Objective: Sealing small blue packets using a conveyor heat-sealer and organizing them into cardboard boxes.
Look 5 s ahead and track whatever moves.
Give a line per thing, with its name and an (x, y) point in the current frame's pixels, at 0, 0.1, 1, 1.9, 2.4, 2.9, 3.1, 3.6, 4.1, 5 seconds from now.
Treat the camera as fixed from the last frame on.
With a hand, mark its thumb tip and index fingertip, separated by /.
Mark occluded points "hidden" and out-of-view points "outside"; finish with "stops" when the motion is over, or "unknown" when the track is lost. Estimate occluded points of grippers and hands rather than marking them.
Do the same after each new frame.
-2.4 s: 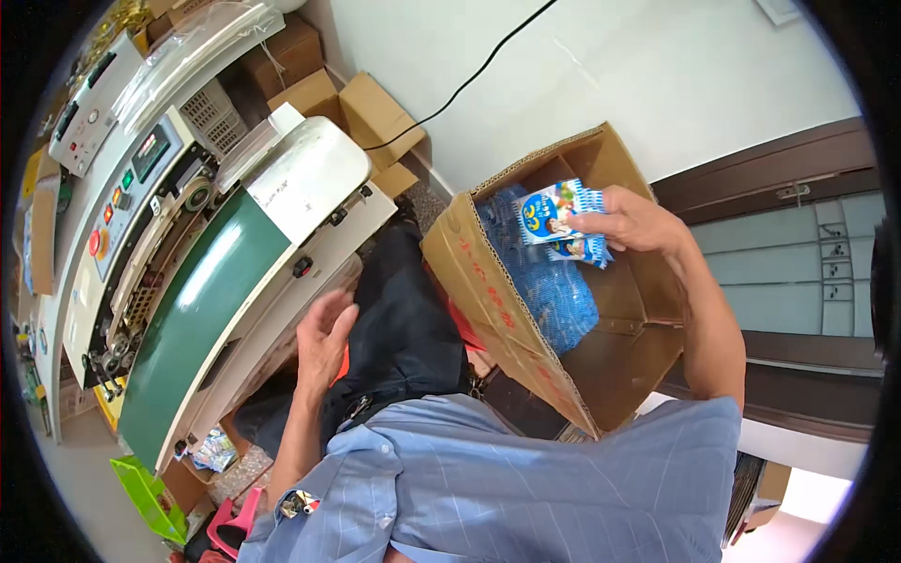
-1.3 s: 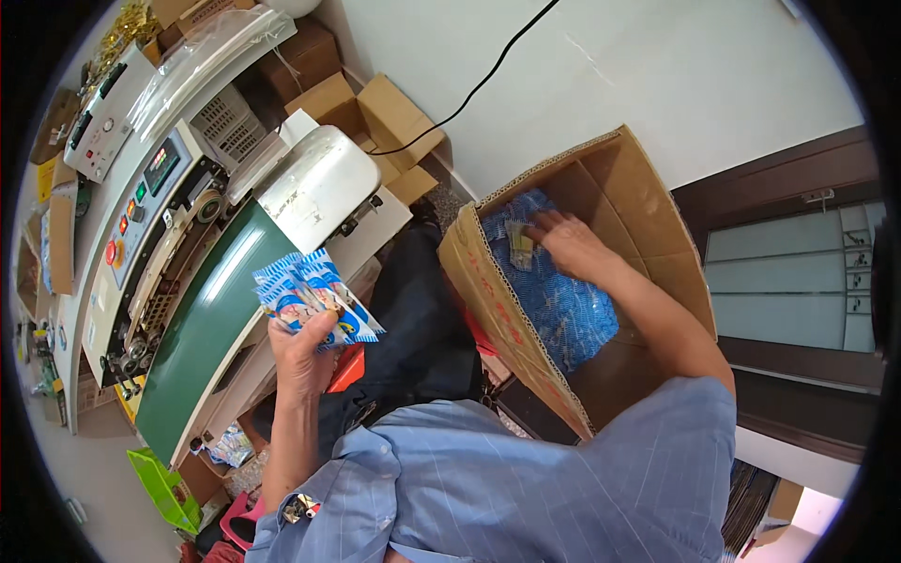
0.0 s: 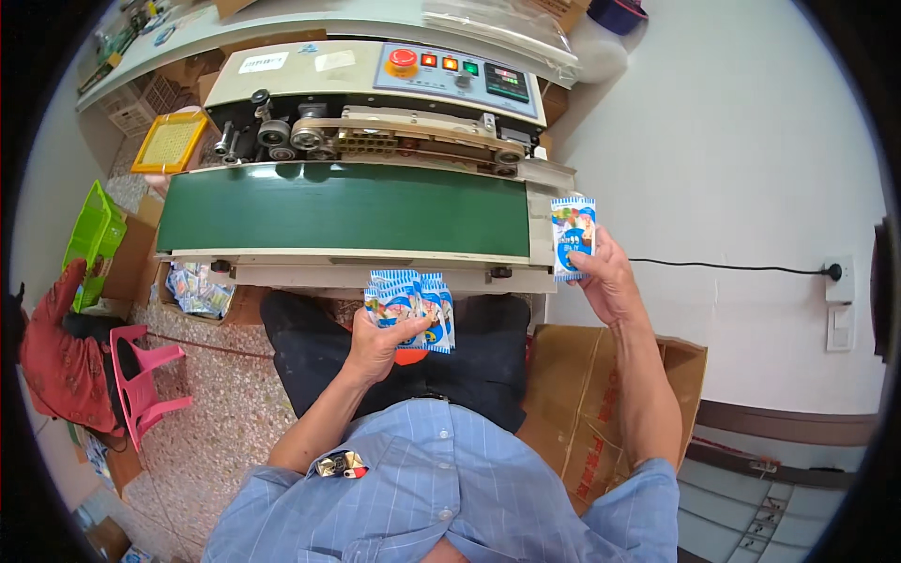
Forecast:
stack of blue packets: (410, 308) (403, 308) (394, 288) (377, 270) (398, 263) (412, 243) (408, 242) (412, 235) (410, 237) (423, 235)
small blue packet: (573, 236) (561, 226) (518, 184) (319, 173) (319, 173) hidden hidden hidden hidden hidden
small blue packet: hidden hidden hidden hidden (462, 249) (521, 202) (515, 195) (416, 172) (416, 172) hidden
small blue packet: hidden hidden hidden hidden hidden hidden hidden (445, 233) (522, 218) (391, 171)
left hand: (424, 321)/(422, 301) (418, 319)/(416, 300) (409, 299)/(404, 281) (398, 276)/(394, 258) (420, 274)/(409, 253) (426, 252)/(417, 234) (423, 252)/(414, 235) (431, 242)/(423, 226) (433, 246)/(424, 229) (450, 243)/(442, 227)
right hand: (575, 252)/(570, 220) (563, 233)/(557, 209) (517, 186)/(509, 187) (438, 267)/(429, 262) (482, 256)/(476, 258) (542, 203)/(531, 208) (537, 192)/(525, 198) (486, 225)/(480, 224) (537, 224)/(531, 231) (476, 243)/(468, 235)

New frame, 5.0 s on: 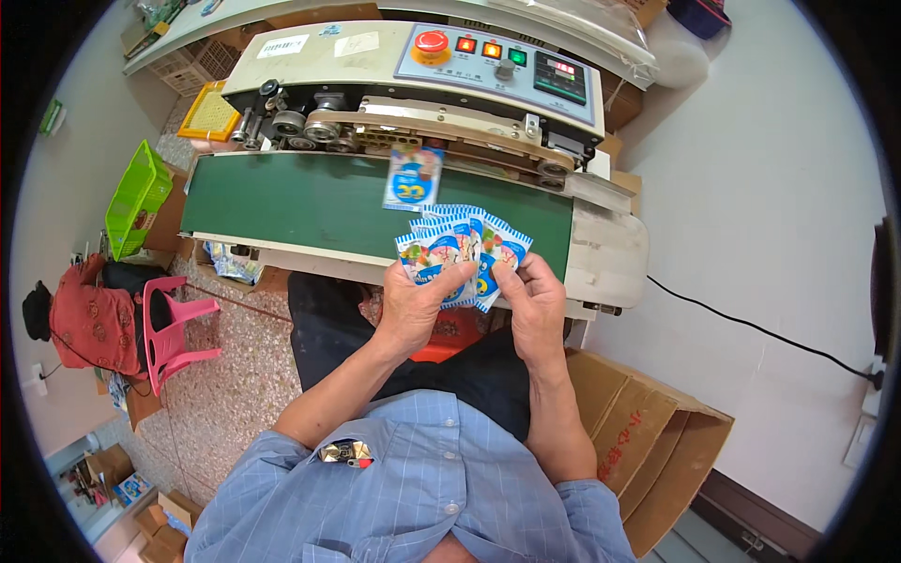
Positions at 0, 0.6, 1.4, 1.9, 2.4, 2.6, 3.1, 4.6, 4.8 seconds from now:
small blue packet: (500, 262) (564, 215) (356, 172) (356, 172) (356, 172) hidden hidden hidden hidden
small blue packet: hidden hidden (512, 246) (575, 219) (463, 186) (463, 186) (463, 186) hidden hidden
small blue packet: hidden hidden hidden (474, 256) (487, 257) (532, 249) (550, 208) (216, 167) (216, 167)
left hand: (469, 267)/(465, 246) (460, 261)/(457, 245) (474, 267)/(476, 251) (458, 259)/(460, 249) (466, 259)/(471, 251) (473, 269)/(477, 257) (462, 270)/(471, 262) (441, 316)/(442, 313) (435, 324)/(432, 319)
right hand: (501, 270)/(495, 257) (579, 208)/(568, 217) (522, 259)/(504, 264) (593, 219)/(576, 223) (519, 246)/(508, 236) (542, 251)/(530, 237) (559, 200)/(548, 200) (512, 209)/(515, 203) (483, 269)/(482, 264)

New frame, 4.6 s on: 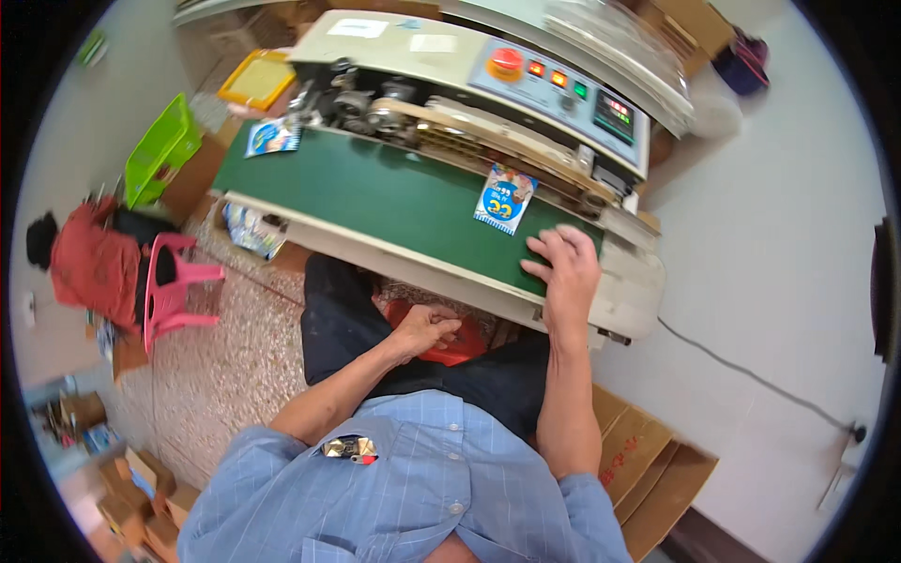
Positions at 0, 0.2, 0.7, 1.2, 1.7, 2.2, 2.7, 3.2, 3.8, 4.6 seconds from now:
left hand: (459, 323)/(459, 321) (448, 330)/(445, 324) (449, 317)/(445, 319) (450, 309)/(450, 307) (371, 309)/(369, 305) (311, 192)/(278, 172) (333, 192)/(323, 163) (278, 215)/(274, 201) (274, 213)/(259, 206) (298, 394)/(299, 401)
right hand: (554, 233)/(555, 228) (517, 283)/(516, 279) (449, 331)/(451, 334) (415, 328)/(418, 330) (414, 339)/(420, 339) (400, 364)/(404, 363) (418, 365)/(423, 366) (412, 361)/(418, 362) (384, 334)/(396, 336) (278, 316)/(289, 318)

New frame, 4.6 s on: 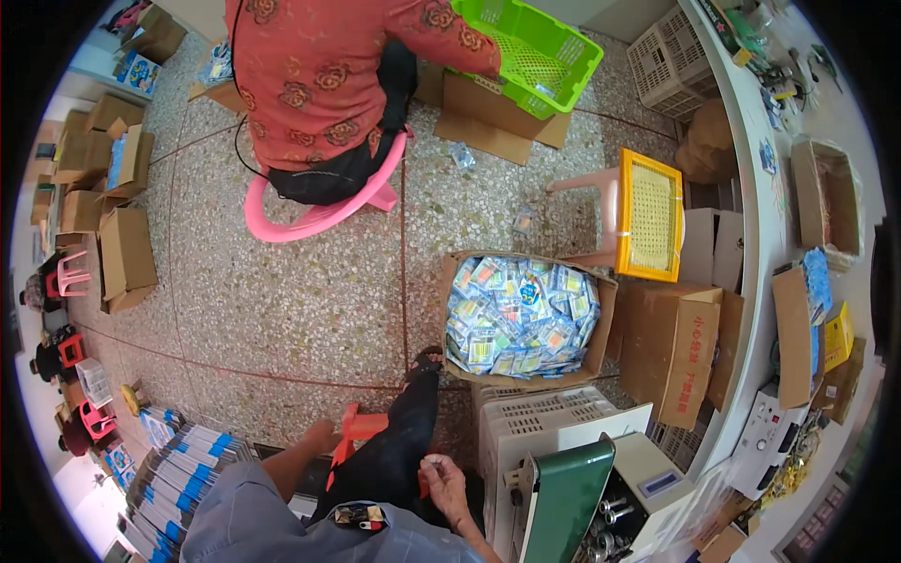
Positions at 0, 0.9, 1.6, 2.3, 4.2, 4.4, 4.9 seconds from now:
small blue packet: (524, 221) (524, 221) (524, 221) (525, 220) (523, 171) (559, 175) (548, 181)
left hand: (344, 436)/(335, 429) (326, 383)/(323, 377) (472, 240)/(470, 246) (528, 228)/(513, 229) (519, 179)/(522, 179) (554, 182)/(554, 189) (540, 184)/(538, 191)
right hand: (423, 464)/(424, 463) (443, 302)/(442, 298) (654, 220)/(672, 222) (660, 211)/(671, 206) (659, 214)/(673, 210) (655, 212)/(672, 209) (646, 213)/(664, 210)

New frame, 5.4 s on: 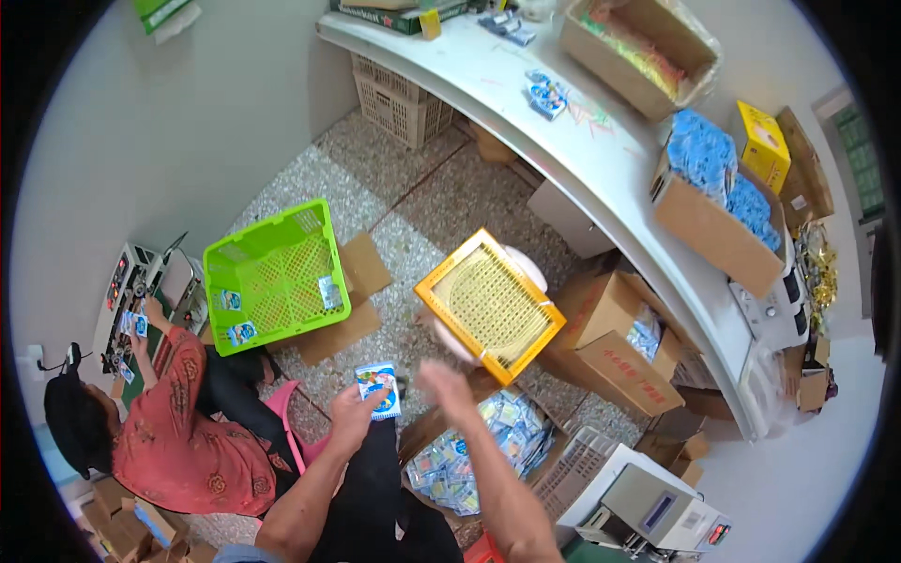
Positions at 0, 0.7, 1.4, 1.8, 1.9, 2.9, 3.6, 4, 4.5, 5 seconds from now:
small blue packet: (377, 390) (540, 84) (560, 132) (526, 99) (531, 113) (555, 123) hidden hidden hidden hidden
orange plastic stool: (486, 549) (486, 549) (486, 549) (486, 549) (486, 549) (486, 549) (486, 549) (486, 549) (486, 549) outside
left hand: (384, 392)/(384, 385) (533, 95)/(513, 106) (525, 143)/(534, 128) (492, 106)/(510, 94) (498, 120)/(510, 104) (358, 478)/(355, 466) (372, 470)/(373, 458) (372, 545)/(359, 542) (412, 558)/(406, 544) outside
right hand: (425, 368)/(418, 366) (440, 490)/(436, 496) (423, 510)/(417, 511) (433, 475)/(426, 474) (431, 481)/(424, 481) outside outside outside outside outside

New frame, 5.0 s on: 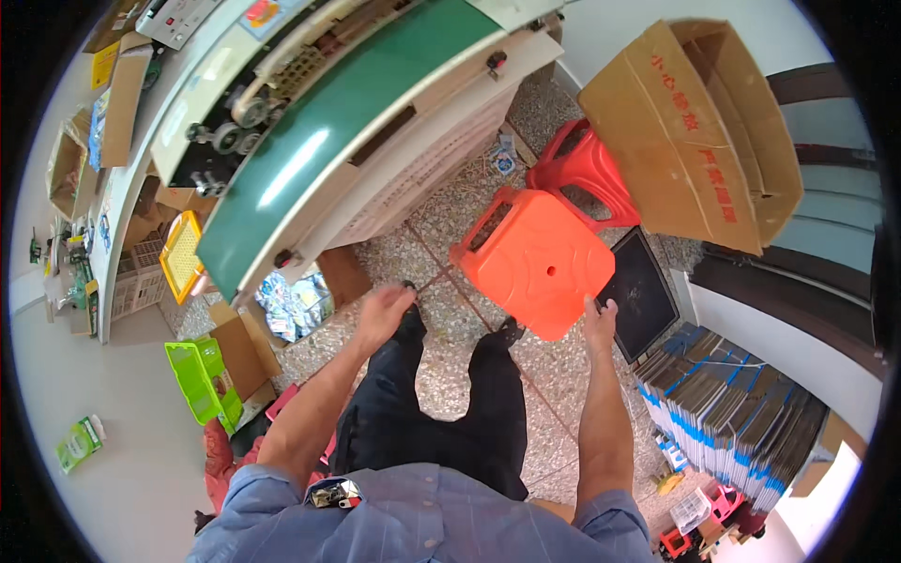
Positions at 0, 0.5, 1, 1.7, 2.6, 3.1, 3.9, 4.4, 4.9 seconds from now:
orange plastic stool: (539, 263) (525, 278) (584, 318) (604, 288) stops
small blue packet: (504, 163) (504, 163) (504, 163) (504, 163) (468, 180) (446, 203) (431, 194) (445, 185) (446, 181)
left hand: (410, 298)/(405, 290) (513, 269)/(490, 260) (584, 327)/(546, 298) (552, 313)/(543, 307) (466, 187)/(464, 169) (447, 203)/(439, 202) (430, 197)/(426, 197) (448, 182)/(447, 185) (450, 179)/(450, 181)
right hand: (587, 298)/(606, 293) (580, 277)/(573, 274) (645, 336)/(634, 331) (627, 316)/(637, 314) (480, 181)/(482, 179) (463, 172)/(475, 145) (468, 172)/(466, 167) (449, 191)/(452, 183) (445, 194)/(443, 183)

